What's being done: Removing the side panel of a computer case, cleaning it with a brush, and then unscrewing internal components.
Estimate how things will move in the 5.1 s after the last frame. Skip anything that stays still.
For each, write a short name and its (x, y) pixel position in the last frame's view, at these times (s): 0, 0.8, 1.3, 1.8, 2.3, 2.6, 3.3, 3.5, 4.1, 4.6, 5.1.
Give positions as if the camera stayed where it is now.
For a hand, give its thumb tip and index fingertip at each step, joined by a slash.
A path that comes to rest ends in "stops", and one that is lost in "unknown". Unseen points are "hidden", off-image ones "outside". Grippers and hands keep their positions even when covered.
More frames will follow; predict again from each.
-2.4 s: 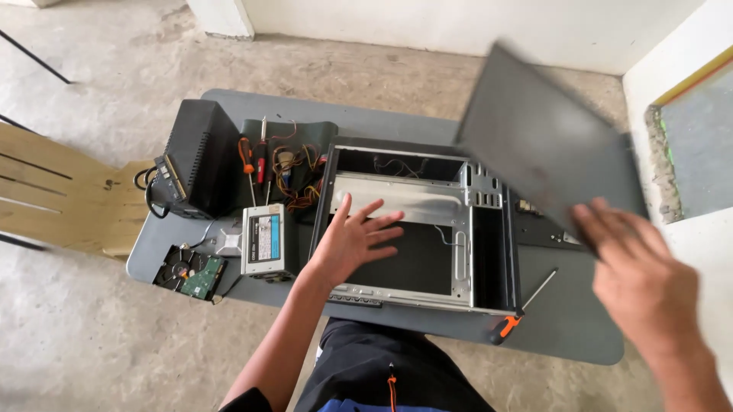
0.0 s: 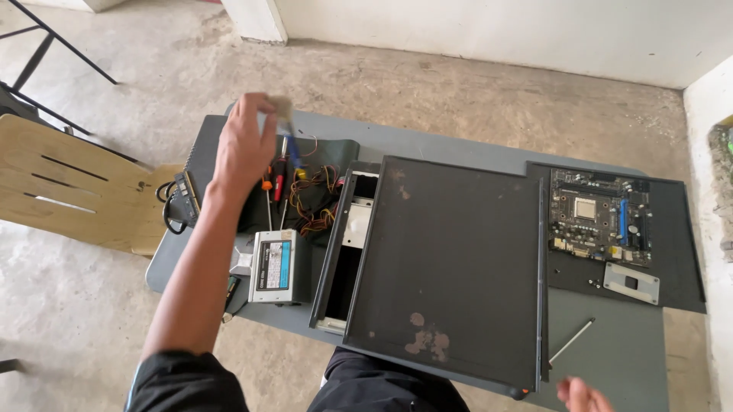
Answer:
paintbrush with blue and yellow handle: (290, 137) (450, 323) (445, 319) (453, 325) (442, 302) (473, 233) (398, 314) (418, 260) (420, 173) (402, 231) (388, 394)
left hand: (271, 116)/(268, 109) (434, 275)/(437, 279) (417, 269)/(425, 264) (435, 304)/(428, 304) (379, 284)/(358, 254) (357, 271)/(358, 270) (355, 269)/(359, 274) (356, 269)/(360, 274) (355, 267)/(357, 274) (356, 269)/(359, 273) (370, 259)/(360, 260)
right hand: (577, 384)/(567, 382) (459, 335)/(433, 338) (452, 327)/(430, 337) (469, 320)/(448, 303) (425, 307)/(421, 287) (461, 237)/(459, 220) (386, 333)/(383, 322) (416, 271)/(408, 261) (410, 182)/(409, 176) (385, 244)/(389, 234) (384, 405)/(371, 393)

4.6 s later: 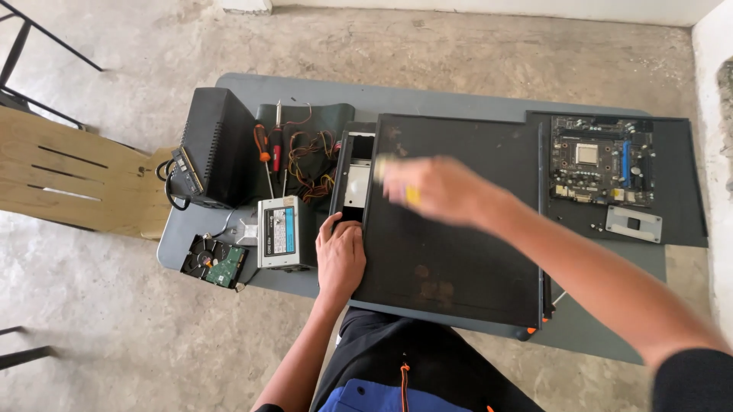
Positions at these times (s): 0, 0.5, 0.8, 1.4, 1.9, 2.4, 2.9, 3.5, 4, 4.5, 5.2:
paintbrush with blue and yellow handle: (399, 183) (398, 337) (393, 274) (587, 317) (490, 308) (558, 264) (531, 166) (527, 187) (528, 260) (533, 270) (542, 254)
left hand: (358, 229)/(362, 234) (371, 218)/(361, 221) (376, 214)/(358, 225) (373, 219)/(358, 227) (371, 218)/(354, 231) (450, 247)/(442, 212) (490, 265)/(477, 218) (489, 263)/(475, 216) (490, 266)/(474, 218) (487, 264)/(471, 219) (450, 241)/(466, 224)
right hand: (384, 200)/(388, 191) (393, 351)/(381, 342) (379, 289)/(378, 273) (581, 309)/(577, 308) (487, 306)/(479, 304) (556, 245)/(568, 280) (525, 180)/(517, 174) (526, 202)/(518, 193) (522, 276)/(514, 274) (526, 283)/(521, 280) (527, 263)/(526, 256)

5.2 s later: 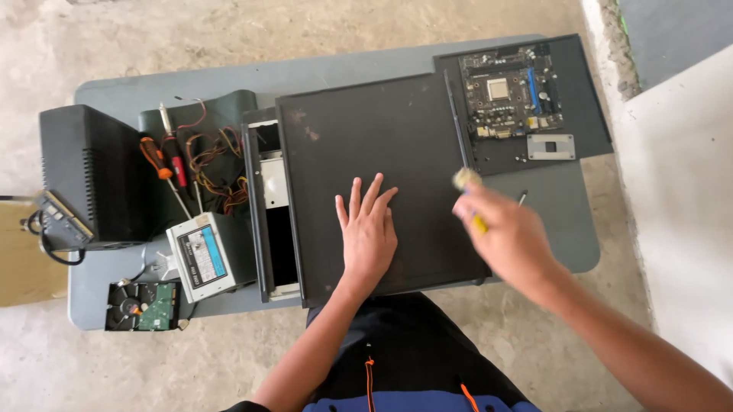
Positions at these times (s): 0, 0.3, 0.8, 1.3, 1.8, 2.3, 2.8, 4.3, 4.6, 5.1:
paintbrush with blue and yellow handle: (472, 203) (444, 206) (466, 109) (302, 132) (461, 95) (294, 164) (300, 183) (384, 297) (419, 287) (350, 248)
left hand: (385, 212)/(397, 190) (384, 214)/(397, 194) (405, 218)/(400, 185) (407, 224)/(395, 188) (411, 215)/(406, 185) (410, 221)/(403, 185) (415, 224)/(414, 194) (385, 204)/(378, 174) (365, 243)/(345, 209) (371, 272)/(341, 236)
right hand: (461, 215)/(459, 208) (443, 219)/(432, 217) (451, 106)/(455, 105) (286, 136)/(286, 137) (453, 96)/(451, 94) (296, 189)/(301, 184) (297, 201)/(300, 194) (374, 306)/(383, 316) (438, 305)/(408, 296) (357, 265)/(344, 262)

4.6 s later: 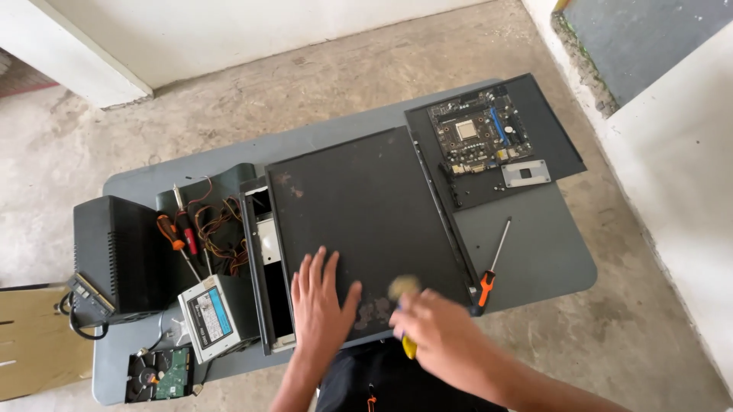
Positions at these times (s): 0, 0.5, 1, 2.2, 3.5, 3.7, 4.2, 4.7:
black metal side panel with worn spots: (366, 232) (366, 232) (366, 232) (359, 239) (606, 242) (731, 296) (638, 304) (547, 271)
paintbrush with blue and yellow handle: (407, 319) (339, 289) (362, 282) (504, 263) outside (725, 331) (687, 388) (555, 349)
long screwdriver with orange and black handle: (494, 268) (494, 268) (494, 268) (494, 268) (494, 268) (494, 268) (483, 298) (464, 319)
left hand: (356, 284)/(334, 254) (366, 312)/(334, 281) (375, 322)/(343, 295) (301, 265)/(277, 272) (457, 235)/(470, 236) (504, 332)/(516, 346) (464, 336)/(474, 335) (425, 379)/(423, 380)
right hand: (427, 335)/(397, 329) (346, 305)/(335, 304) (354, 288)/(347, 288) (483, 246)/(490, 250) (699, 296)/(674, 291) outside (674, 356)/(670, 348) (565, 320)/(561, 323)

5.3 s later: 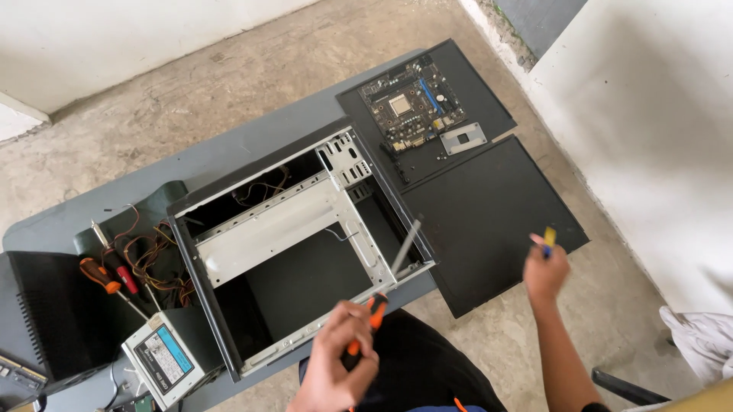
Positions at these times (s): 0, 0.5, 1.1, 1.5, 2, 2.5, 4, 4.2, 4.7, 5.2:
paintbrush with blue and yellow handle: (543, 252) (437, 232) (445, 221) (440, 228) (440, 228) (440, 228) (358, 211) (339, 156) (353, 183) (277, 275)
long screwdriver with orange and black handle: (384, 292) (282, 293) (249, 290) (334, 277) (512, 215) (473, 219) (465, 222) stops
left hand: (368, 355)/(362, 359) (296, 348)/(286, 363) (285, 327)/(287, 332) (357, 328)/(356, 325) (324, 298)/(320, 285) (310, 302)/(309, 306) (240, 241)/(220, 232) (238, 242)/(219, 233) (240, 243)/(218, 233) (181, 251)/(179, 239)
right hand: (542, 247)/(534, 236) (412, 222)/(407, 211) (439, 222)/(450, 204) (409, 248)/(392, 245) (501, 213)/(505, 226) (467, 213)/(480, 212) (338, 232)/(328, 228) (328, 170)/(325, 169) (352, 194)/(351, 198) (265, 298)/(258, 295)

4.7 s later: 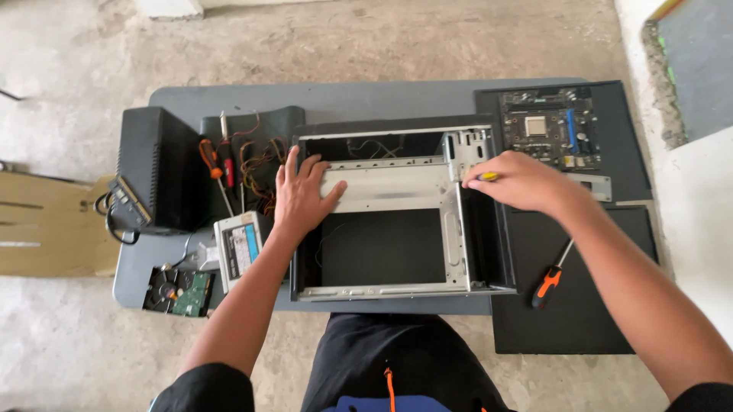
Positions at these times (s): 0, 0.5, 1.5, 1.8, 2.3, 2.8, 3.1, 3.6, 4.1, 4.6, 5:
paintbrush with blue and yellow handle: (479, 177) (367, 227) (336, 311) (325, 258) (391, 289) (348, 267) (325, 290) (314, 300) (328, 215) (305, 148) (339, 123)
left hand: (345, 185)/(328, 167) (292, 167)/(292, 157) (293, 167)/(293, 158) (293, 166)/(295, 155) (292, 169)/(294, 158) (294, 168)/(295, 159) (292, 168)/(293, 159) (292, 166)/(294, 156) (282, 164)/(295, 168) (290, 163)/(295, 166) (289, 162)/(295, 166)
right hand: (475, 188)/(469, 191) (357, 243)/(350, 237) (334, 318)/(324, 320) (303, 264)/(306, 270) (391, 301)/(389, 302) (326, 270)/(320, 275) (303, 299)/(301, 302) (310, 314)/(297, 305) (322, 219)/(321, 220) (293, 154)/(292, 156) (329, 116)/(325, 119)

